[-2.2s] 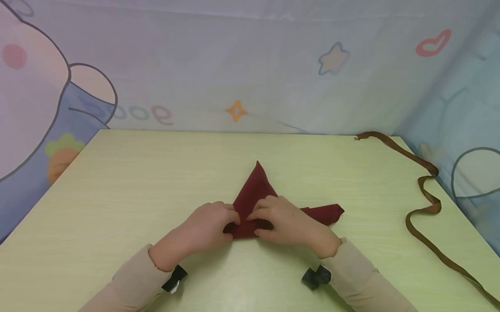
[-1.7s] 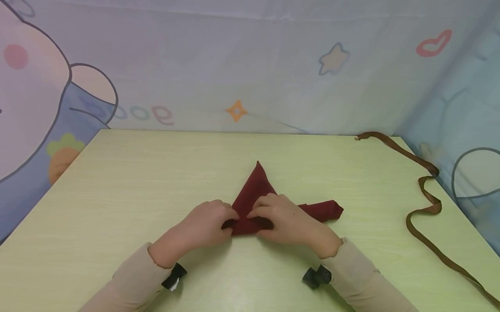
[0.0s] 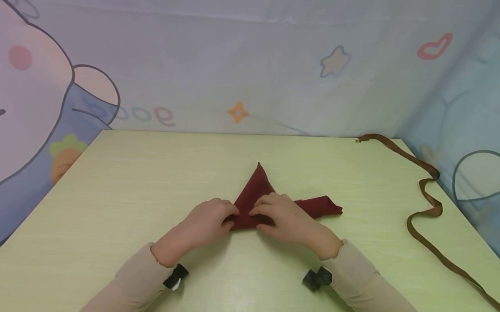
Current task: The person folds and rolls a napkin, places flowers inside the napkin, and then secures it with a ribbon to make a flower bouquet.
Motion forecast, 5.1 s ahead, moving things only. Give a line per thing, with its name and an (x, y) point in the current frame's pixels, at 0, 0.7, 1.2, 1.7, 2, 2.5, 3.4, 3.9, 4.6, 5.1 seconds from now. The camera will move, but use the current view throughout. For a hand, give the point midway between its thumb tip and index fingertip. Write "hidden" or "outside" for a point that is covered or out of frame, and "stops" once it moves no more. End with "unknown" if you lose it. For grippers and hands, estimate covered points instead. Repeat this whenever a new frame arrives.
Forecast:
dark red cloth napkin: (248, 220) (248, 219) (249, 222) (249, 231) stops
left hand: (233, 216) (235, 217) (236, 222) (234, 232) (236, 231) (237, 225) (236, 225) (233, 232) (234, 228) (233, 226)
right hand: (253, 216) (252, 213) (252, 216) (251, 222) (251, 223) (253, 222) (252, 220) (249, 226) stops

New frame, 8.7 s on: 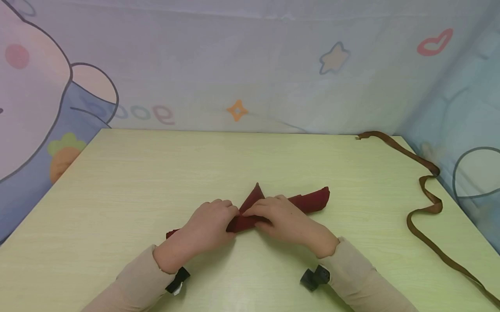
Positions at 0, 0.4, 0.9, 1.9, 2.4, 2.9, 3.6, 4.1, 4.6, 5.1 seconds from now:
dark red cloth napkin: (246, 223) (247, 226) (248, 230) (246, 224) (247, 222) (247, 222) (245, 219) (245, 217) (247, 213) (244, 210)
left hand: (234, 223) (236, 226) (236, 230) (235, 223) (238, 219) (236, 220) (236, 215) (237, 217) (234, 215) (232, 210)
right hand: (249, 216) (249, 218) (248, 220) (250, 219) (249, 216) (250, 214) (251, 214) (249, 210) (260, 191) (254, 205)

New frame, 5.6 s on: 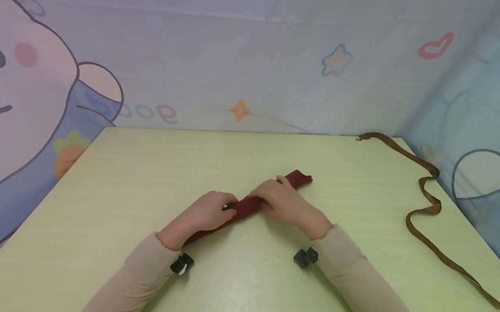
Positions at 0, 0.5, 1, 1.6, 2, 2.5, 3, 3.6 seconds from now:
dark red cloth napkin: (245, 208) (247, 210) (255, 217) (256, 223) (256, 221) (255, 219) (258, 222) hidden
left hand: (236, 205) (241, 214) (246, 232) (262, 206) (260, 202) stops
right hand: (255, 198) (259, 196) (266, 195) (266, 194) (265, 193) stops

